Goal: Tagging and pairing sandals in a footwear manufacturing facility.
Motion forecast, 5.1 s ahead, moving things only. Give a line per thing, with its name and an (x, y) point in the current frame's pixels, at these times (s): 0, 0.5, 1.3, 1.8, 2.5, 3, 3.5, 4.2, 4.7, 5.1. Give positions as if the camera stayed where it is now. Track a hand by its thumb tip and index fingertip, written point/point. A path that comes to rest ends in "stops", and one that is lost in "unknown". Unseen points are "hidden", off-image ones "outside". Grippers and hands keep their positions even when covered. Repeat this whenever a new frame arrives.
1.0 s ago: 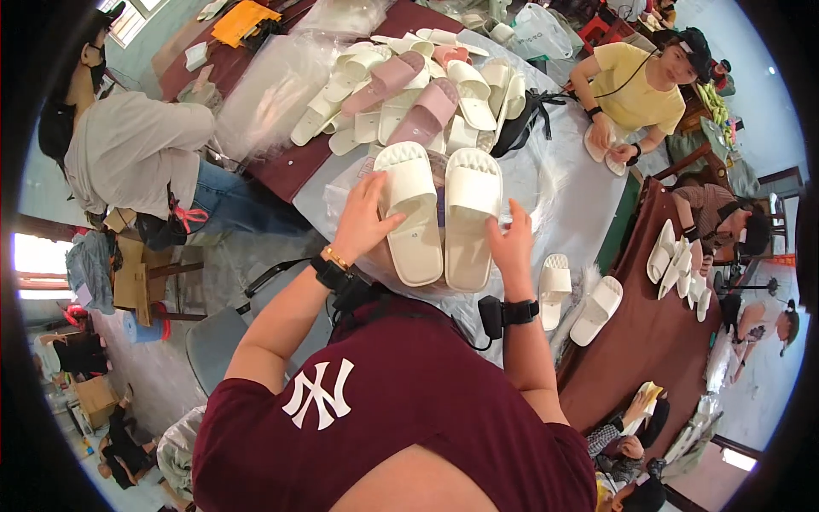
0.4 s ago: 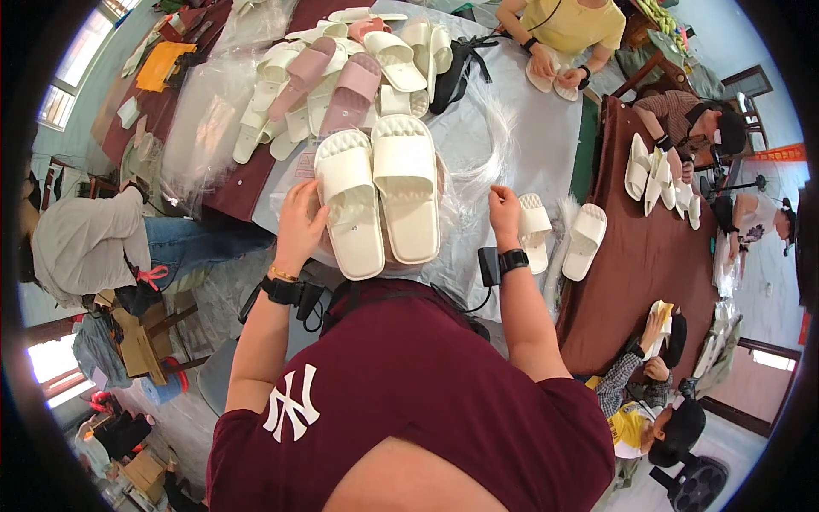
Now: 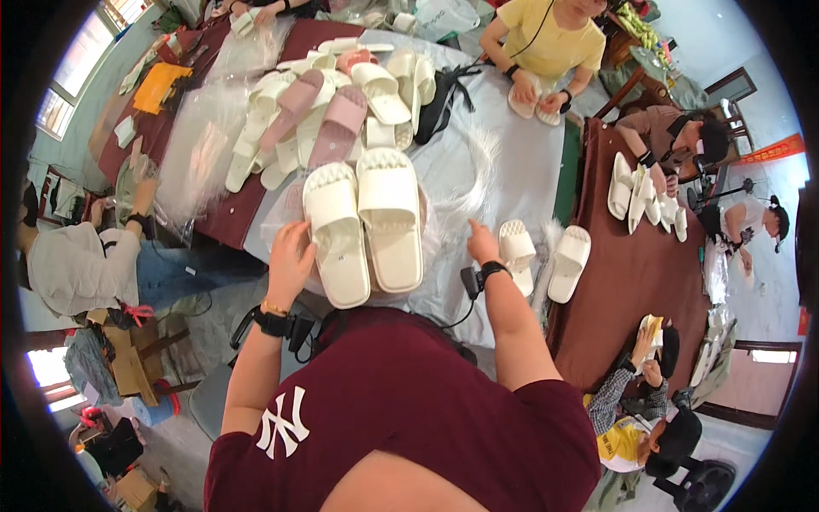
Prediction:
thin clear plastic tie: hidden (471, 229) (507, 198) (375, 231) (362, 234) (369, 320) (350, 233) hidden hidden (362, 160)
left hand: (311, 246)/(305, 224) (310, 248)/(304, 230) (312, 244)/(309, 227) (366, 244)/(367, 231) (312, 235)/(314, 239) (338, 281)/(334, 285) (320, 241)/(319, 242) (316, 181)/(303, 194) (314, 183)/(307, 189) (350, 168)/(355, 165)
right hand: (471, 237)/(471, 222) (474, 229)/(474, 227) (514, 192)/(510, 190) (387, 237)/(386, 231) (413, 231)/(412, 228) (401, 309)/(400, 308) (394, 230)/(393, 225) (423, 178)/(423, 173) (413, 159)/(420, 163) (373, 165)/(374, 162)

